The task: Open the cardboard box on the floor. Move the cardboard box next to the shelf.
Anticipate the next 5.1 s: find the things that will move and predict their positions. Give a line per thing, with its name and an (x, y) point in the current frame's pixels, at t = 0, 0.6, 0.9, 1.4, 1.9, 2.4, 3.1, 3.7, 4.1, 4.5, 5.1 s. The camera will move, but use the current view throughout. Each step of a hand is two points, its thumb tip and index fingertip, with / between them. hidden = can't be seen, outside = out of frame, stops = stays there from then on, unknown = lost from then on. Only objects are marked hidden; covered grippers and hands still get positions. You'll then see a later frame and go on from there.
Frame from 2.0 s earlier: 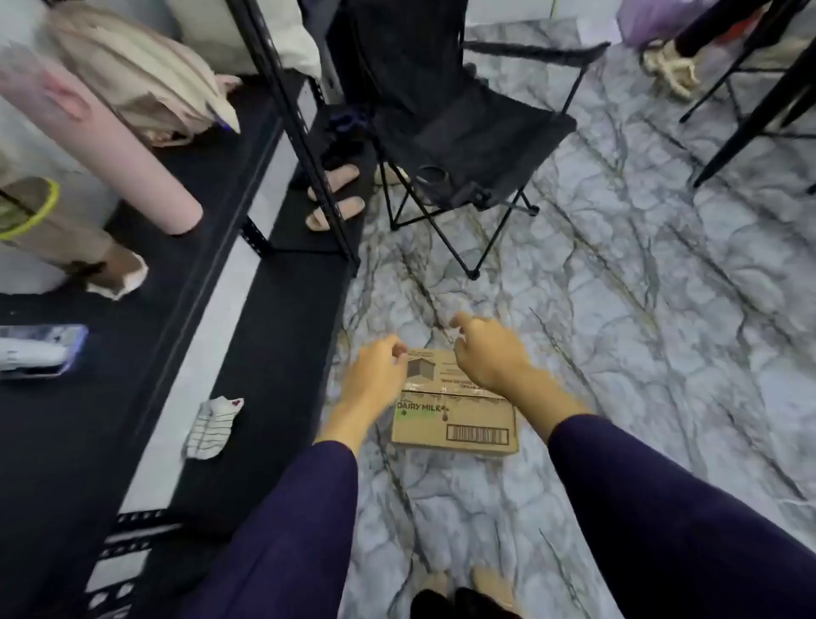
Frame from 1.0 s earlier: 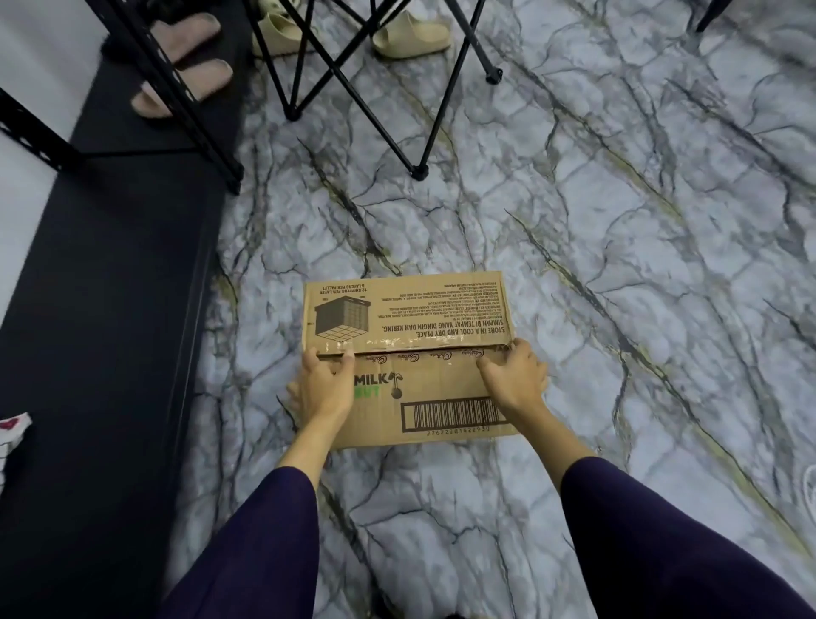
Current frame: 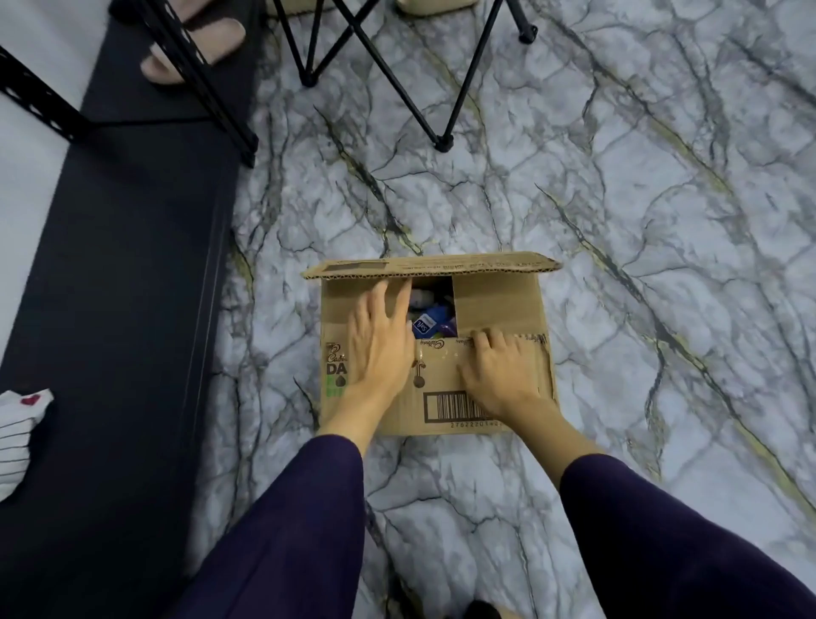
cardboard box: (433, 347) (436, 403) (429, 384) (413, 360) (419, 344) (435, 359) (437, 364) (429, 365) (440, 373) hidden hidden
left hand: (405, 321)/(399, 282) (419, 472)/(413, 425) (416, 449)/(417, 414) (398, 398)/(382, 356) (402, 392)/(397, 357) (424, 406)/(388, 349) (338, 416)/(339, 366) (334, 367)/(317, 358) (330, 353)/(315, 339) (192, 314)/(158, 259) unknown
right hand: (465, 355)/(474, 335) (478, 482)/(467, 447) (467, 446)/(464, 425) (432, 315)/(429, 266) (420, 300)/(424, 251) (448, 346)/(481, 294) (512, 405)/(554, 351) (538, 351)/(552, 339) (543, 341)/(551, 336) (725, 283)/(729, 260) unknown

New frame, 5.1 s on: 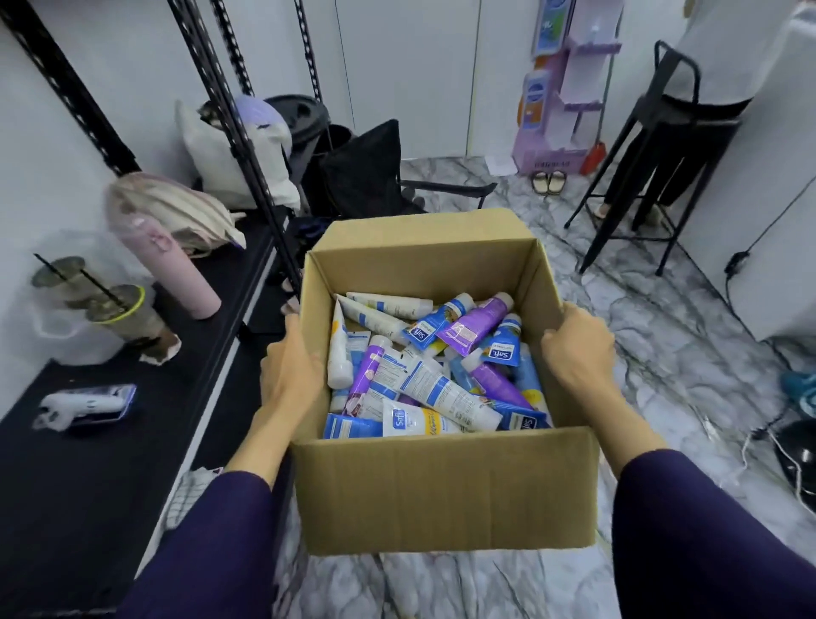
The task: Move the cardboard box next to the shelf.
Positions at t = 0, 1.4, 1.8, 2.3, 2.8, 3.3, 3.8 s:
cardboard box: (440, 370) outside outside outside outside outside outside
left hand: (313, 346)/(300, 327) outside outside outside outside outside outside
right hand: (556, 333)/(559, 319) outside/(429, 591) outside outside/(437, 617) outside/(426, 618) outside outside

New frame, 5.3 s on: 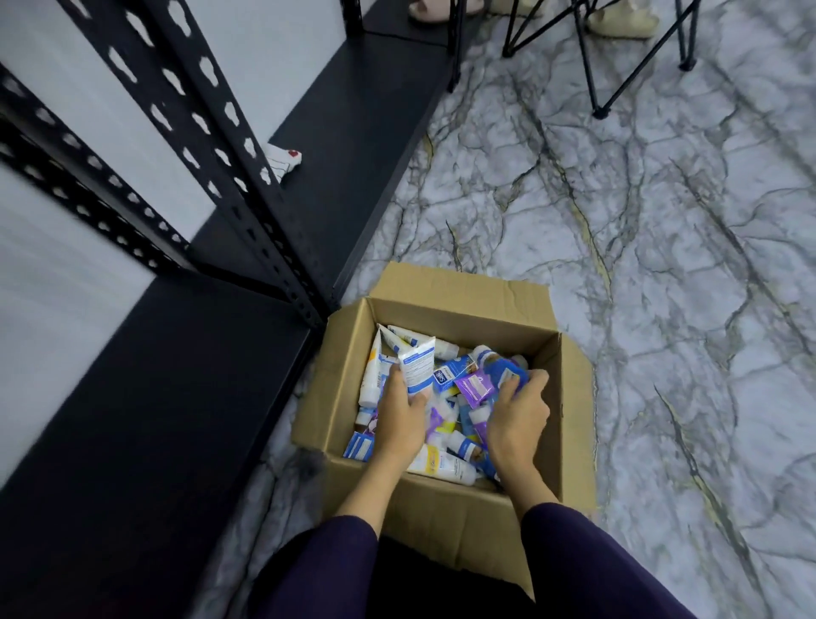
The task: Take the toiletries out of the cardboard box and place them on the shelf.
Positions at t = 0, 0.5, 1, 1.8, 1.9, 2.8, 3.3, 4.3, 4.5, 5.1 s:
blue Safi tube: (504, 370) outside hidden hidden hidden hidden hidden hidden hidden hidden
purple Safi tube: (516, 443) (516, 443) (516, 443) (516, 443) (516, 443) (516, 443) (516, 443) (516, 443) (516, 443) (484, 429)

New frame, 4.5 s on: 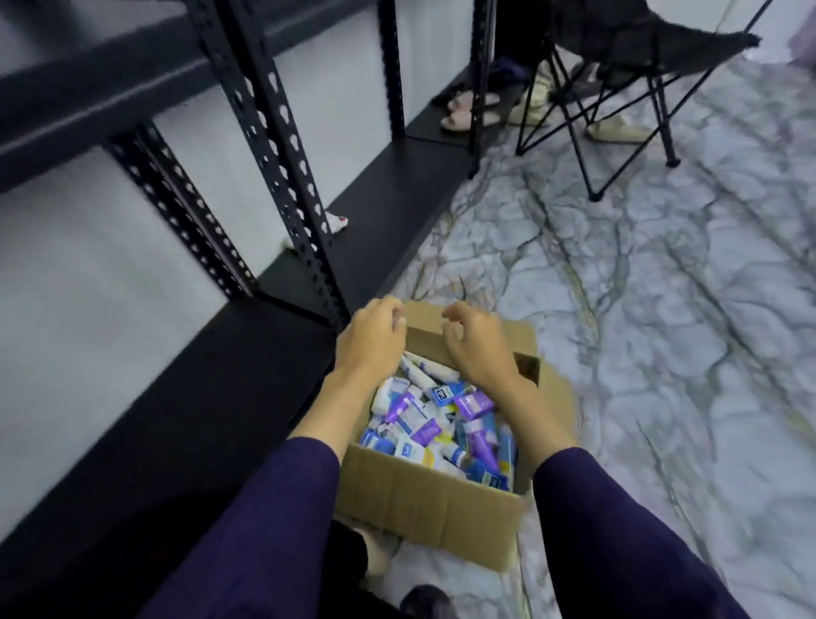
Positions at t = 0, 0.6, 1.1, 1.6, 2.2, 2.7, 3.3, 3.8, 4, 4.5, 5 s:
white Safi tube with yellow band: (418, 454) (428, 456) (429, 453) (395, 341) hidden hidden hidden hidden hidden hidden hidden
purple Safi tube: (479, 444) (472, 431) (464, 430) (441, 360) hidden hidden hidden hidden hidden hidden hidden
left hand: (399, 313)/(401, 306) (414, 440)/(409, 428) (427, 458)/(426, 439) (400, 327)/(395, 333) unknown
right hand: (449, 324)/(446, 316) (464, 443)/(481, 422) (451, 430)/(465, 418) (434, 331)/(446, 324) unknown

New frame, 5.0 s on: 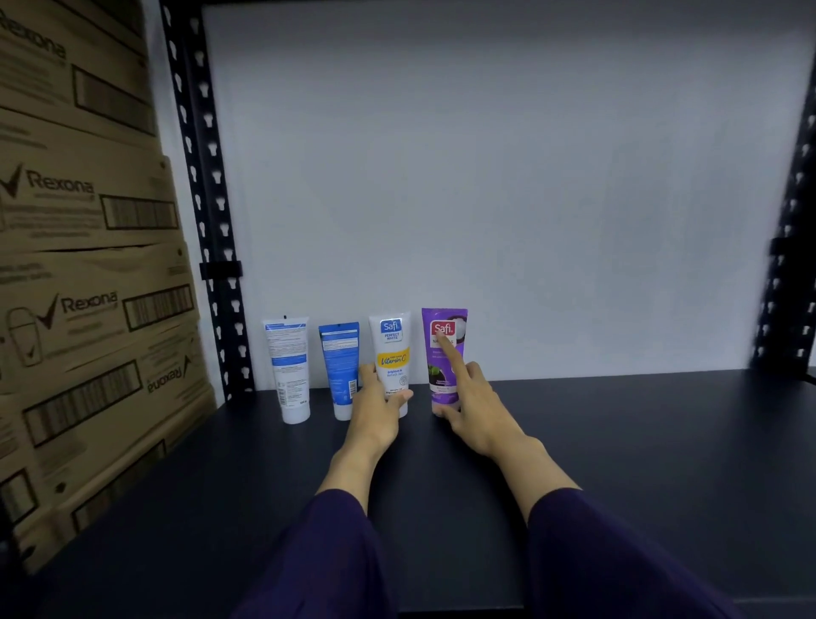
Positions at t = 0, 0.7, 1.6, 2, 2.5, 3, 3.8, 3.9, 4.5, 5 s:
white tube with blue stripes: outside outside outside outside outside outside outside outside outside (515, 442)
blue Safi tube: hidden hidden hidden hidden outside hidden outside outside outside (639, 457)
left hand: (408, 390)/(389, 371) (434, 416)/(420, 384) outside outside outside outside outside outside outside (566, 439)/(494, 340)
right hand: (436, 402)/(443, 331) (499, 426)/(483, 408) unknown

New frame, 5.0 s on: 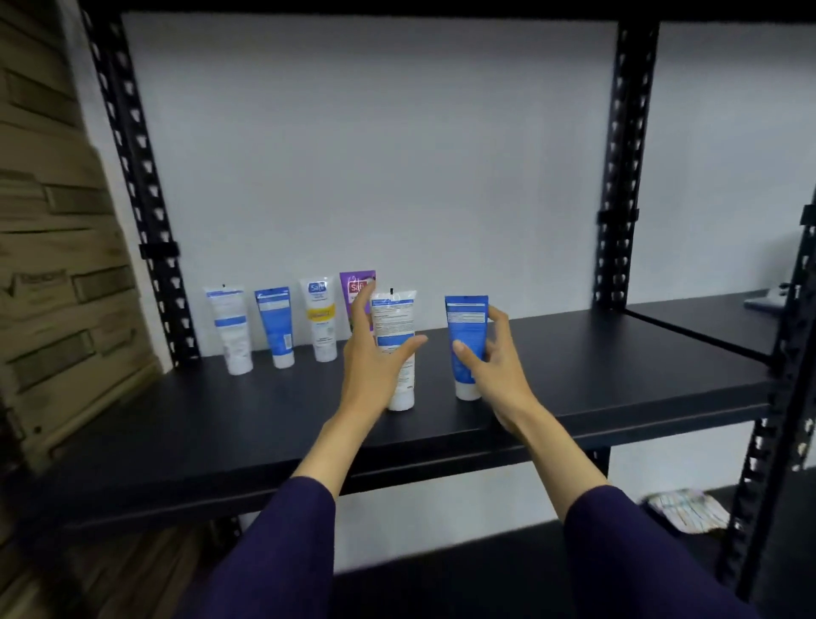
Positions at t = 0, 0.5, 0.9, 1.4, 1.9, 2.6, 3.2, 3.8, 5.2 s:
white tube with blue stripes: (396, 348) (397, 338) (408, 314) (406, 309) (403, 308) (404, 309) (404, 309) hidden hidden
blue Safi tube: (467, 345) (465, 337) (450, 314) (444, 307) (440, 309) (442, 309) (442, 309) hidden hidden
left hand: (427, 341)/(379, 281) (419, 372)/(375, 284) (423, 341)/(391, 274) (420, 340)/(386, 280) (417, 337)/(382, 282) (416, 345)/(401, 331) (690, 411)/(687, 406) outside outside
right hand: (453, 342)/(472, 305) (456, 352)/(486, 284) (446, 332)/(467, 273) (441, 328)/(446, 307) (441, 330)/(446, 308) (460, 343)/(455, 331) (762, 434)/(754, 412) outside outside

